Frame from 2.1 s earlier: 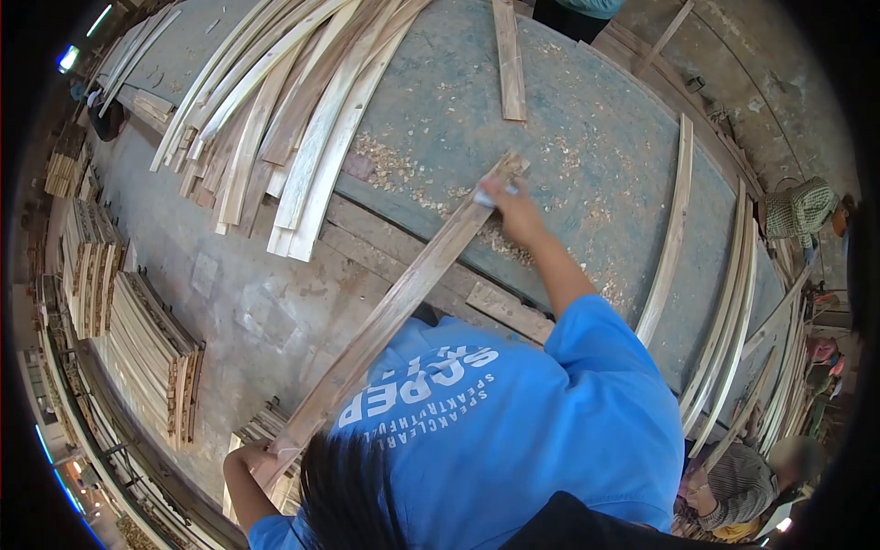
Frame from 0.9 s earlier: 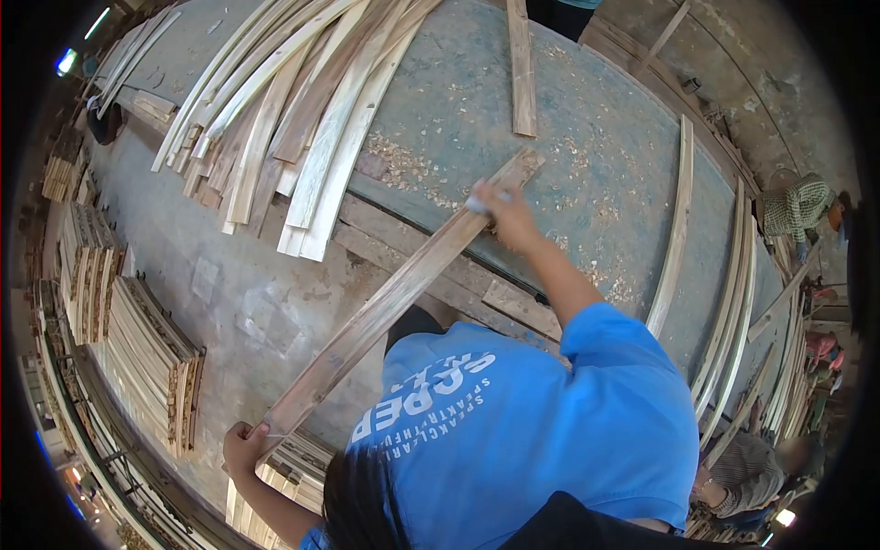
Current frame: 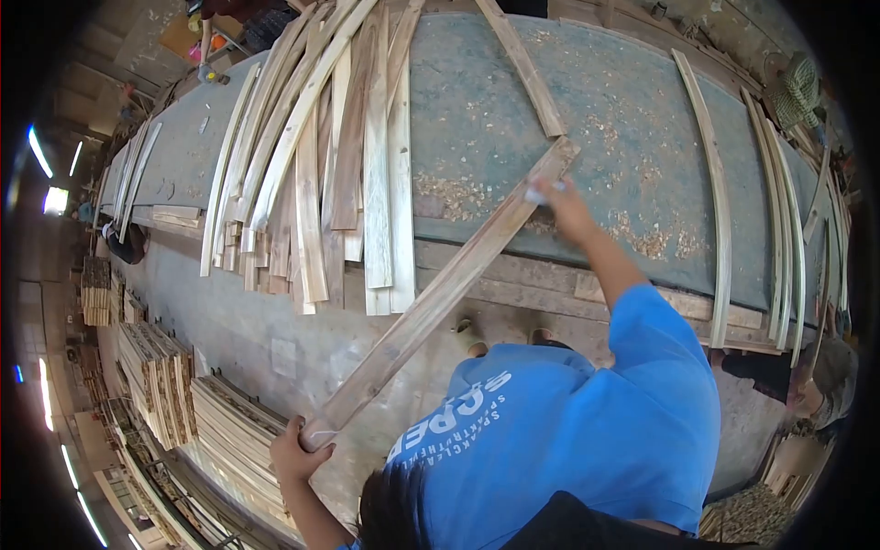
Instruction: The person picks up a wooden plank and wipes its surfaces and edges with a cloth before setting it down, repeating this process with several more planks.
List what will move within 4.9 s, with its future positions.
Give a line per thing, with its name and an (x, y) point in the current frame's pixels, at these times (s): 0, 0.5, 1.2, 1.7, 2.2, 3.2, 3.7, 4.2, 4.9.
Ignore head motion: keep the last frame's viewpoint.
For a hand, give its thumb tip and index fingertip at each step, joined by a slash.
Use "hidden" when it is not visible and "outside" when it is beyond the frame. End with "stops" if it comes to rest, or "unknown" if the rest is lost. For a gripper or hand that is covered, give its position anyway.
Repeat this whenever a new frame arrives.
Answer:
brown wooden plank: (440, 296) (424, 283) (403, 298) (290, 189) (346, 95) stops
pale wooden plank with knots: (719, 192) (719, 192) (719, 192) (719, 192) (719, 192) (719, 192) (768, 212) (699, 223) (627, 213)
small white cloth: (538, 194) (523, 197) (446, 267) (549, 242) (636, 308) (725, 261) (727, 252) (649, 249) (623, 260)
left hand: (332, 449)/(301, 424) (302, 419)/(278, 399) (298, 413)/(280, 400) (273, 334)/(253, 334) (329, 216)/(293, 202) (571, 311)/(560, 279) (557, 311)/(544, 278) (605, 292)/(592, 277) (525, 321)/(516, 272)
right hand: (560, 202)/(553, 168) (546, 216)/(527, 182) (481, 284)/(450, 244) (562, 287)/(564, 228) (628, 341)/(652, 293) (722, 278)/(733, 251) (716, 272)/(736, 239) (634, 251)/(659, 236) (612, 280)/(637, 248)

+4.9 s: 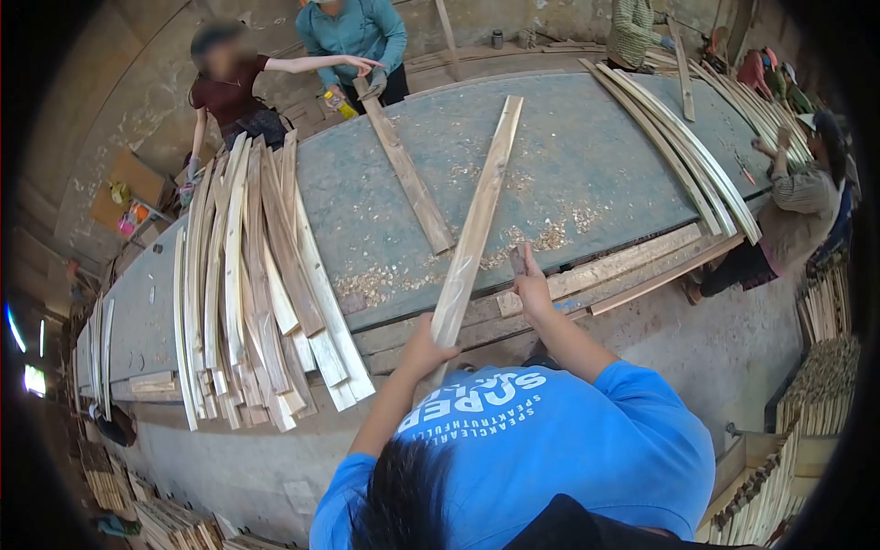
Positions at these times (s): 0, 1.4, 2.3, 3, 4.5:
pale wooden plank with knots: (480, 220) (472, 277) (473, 276) (479, 275) (516, 255)
small white cloth: (517, 261) (429, 254) (433, 257) (528, 204) (539, 230)
left hand: (458, 352)/(434, 318) (385, 416)/(383, 408) (393, 428)/(385, 418) (409, 447)/(390, 416) (486, 425)/(453, 384)
right hand: (515, 281)/(525, 245) (446, 266)/(424, 249) (450, 267)/(428, 246) (540, 220)/(523, 198) (556, 220)/(534, 204)

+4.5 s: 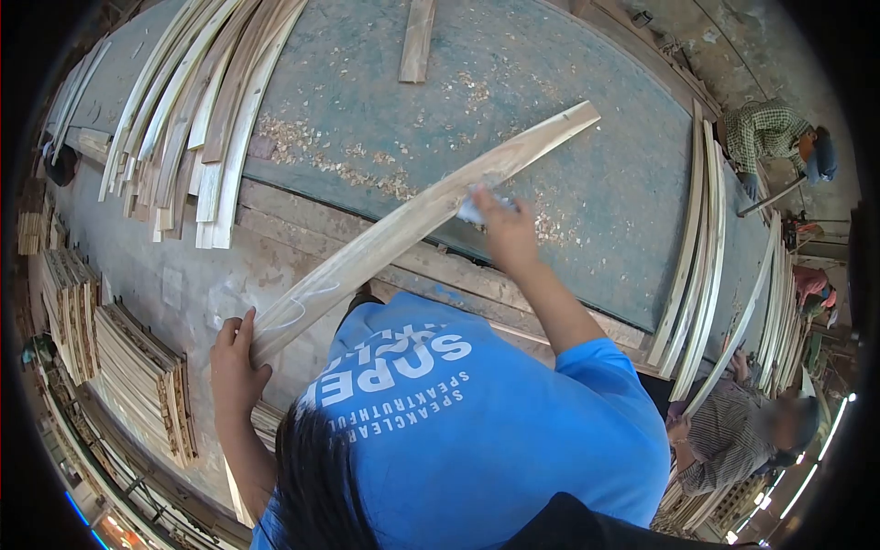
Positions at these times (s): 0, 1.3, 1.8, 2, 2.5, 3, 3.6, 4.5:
pale wooden plank with knots: (406, 227) (386, 228) (365, 226) (377, 229) (384, 254) (331, 316) (306, 340) (313, 321)
small white cloth: (473, 210) (501, 176) (527, 139) (555, 119) (483, 157) (457, 185) (429, 198) (392, 215)
left hand: (261, 369)/(252, 312) (203, 392)/(195, 354) (190, 369)/(184, 336) (214, 388)/(222, 359) (280, 408)/(263, 381) (284, 404)/(260, 387) (267, 400)/(245, 390) (270, 417)/(246, 392)
right hand: (503, 215)/(491, 181) (529, 192)/(522, 151) (535, 144)/(528, 118) (564, 138)/(555, 108) (498, 176)/(482, 144) (449, 200)/(442, 171) (405, 252)/(353, 239) (408, 215)/(395, 192)

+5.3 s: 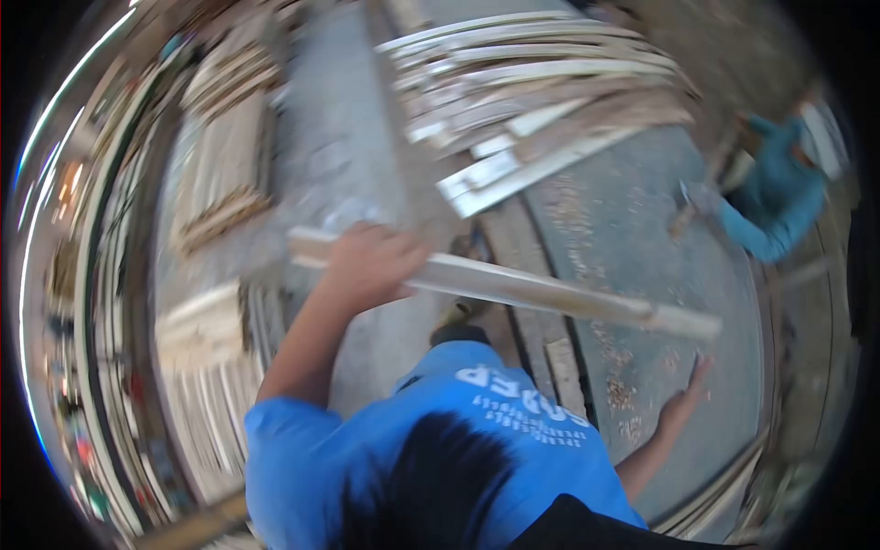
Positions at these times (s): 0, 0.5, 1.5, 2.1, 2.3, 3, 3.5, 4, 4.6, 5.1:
pale wooden plank with knots: (523, 290) (569, 65) hidden hidden hidden hidden hidden hidden hidden hidden
tan wooden plank: (690, 507) (690, 507) (690, 507) (690, 507) (681, 513) (653, 484) (658, 468) (660, 439) (659, 414) (657, 408)
small white cloth: (694, 368) (673, 342) (578, 491) outside outside outside (635, 480) (649, 436) (656, 410) (643, 399)
left hand: (405, 291)/(424, 250) (445, 123)/(433, 92) (598, 299)/(627, 293) (588, 463)/(610, 446) (580, 461)/(600, 443) (599, 528)/(598, 517) (586, 490)/(584, 493) (613, 435)/(609, 457) (605, 409)/(610, 387) (586, 397)/(601, 372)
right hand: (683, 397)/(702, 357) (657, 371)/(690, 334) (556, 500)/(593, 499) outside outside outside (624, 496)/(638, 476) (660, 449)/(650, 433) (644, 426)/(658, 404) (634, 427)/(658, 405)

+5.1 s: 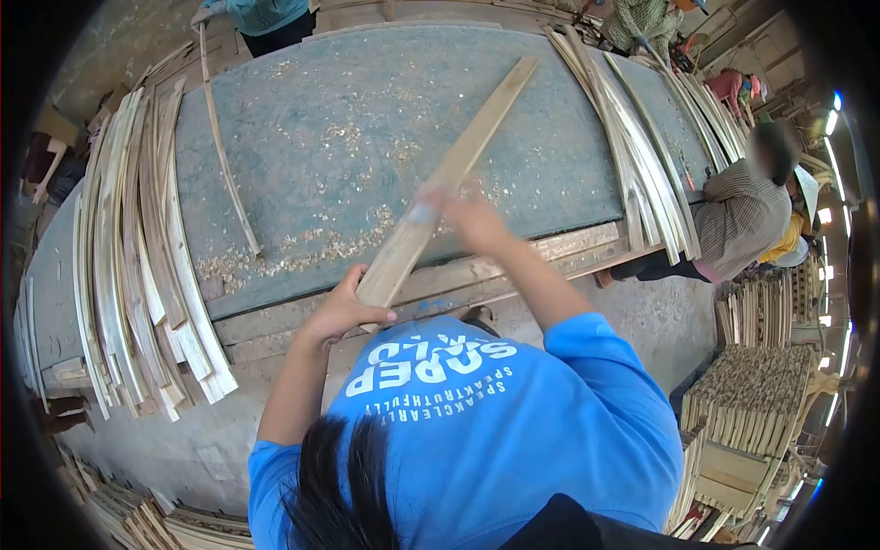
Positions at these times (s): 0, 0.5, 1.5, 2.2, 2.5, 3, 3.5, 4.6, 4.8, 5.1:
tan wooden plank: (450, 175) (406, 213) (375, 231) (376, 281) (370, 273) (362, 278) (356, 285) (343, 293) (343, 296) (344, 303)
small white cloth: (422, 213) (380, 256) (494, 151) (469, 144) (418, 198) (402, 163) (385, 179) (399, 144) (391, 170) (406, 153)
left hand: (394, 317)/(378, 277) (344, 353)/(331, 326) (279, 416)/(261, 375) (289, 484)/(278, 459) (324, 491)/(308, 467) (327, 486)/(298, 465) (318, 481)/(282, 453) (299, 481)/(254, 457) (302, 480)/(255, 458) (308, 483)/(263, 464)
right hand: (457, 225)/(434, 193) (417, 254)/(382, 236) (507, 185)/(498, 138) (493, 165)/(475, 133) (452, 197)/(428, 168) (424, 162)/(401, 148) (412, 175)/(384, 163) (422, 159)/(393, 140) (416, 168)/(387, 153) (428, 161)/(407, 143)

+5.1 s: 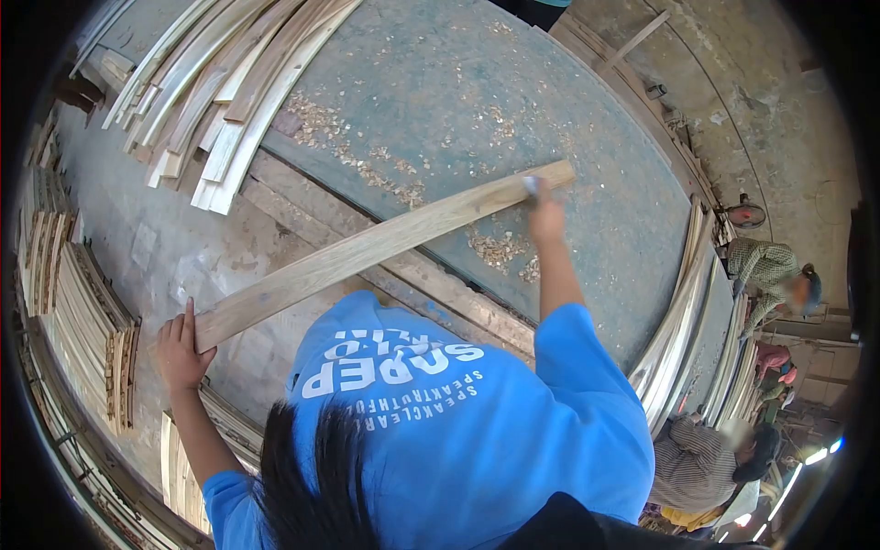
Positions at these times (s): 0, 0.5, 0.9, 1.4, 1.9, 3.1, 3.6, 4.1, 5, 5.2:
tan wooden plank: (378, 243) (369, 246) (219, 90) (198, 25) (242, 13) stops
small white cloth: (532, 186) (575, 203) (567, 238) (571, 344) (579, 350) (564, 364) (519, 364) (490, 325) (575, 319) hidden
left hand: (206, 347)/(186, 297) (201, 359)/(179, 312) (163, 283)/(134, 267) (167, 109)/(145, 100) (269, 81)/(267, 46) (428, 394)/(442, 372) (426, 423)/(432, 402) (352, 396)/(361, 372) (285, 326)/(302, 301) (281, 320)/(300, 296)
right hand: (541, 208)/(540, 180) (575, 221)/(597, 198) (559, 259)/(584, 232) (557, 364)/(580, 339) (566, 371)/(591, 344) (558, 386)/(564, 359) (525, 385)/(518, 362) (499, 352)/(498, 322) (548, 315)/(586, 314) (550, 312)/(583, 312)

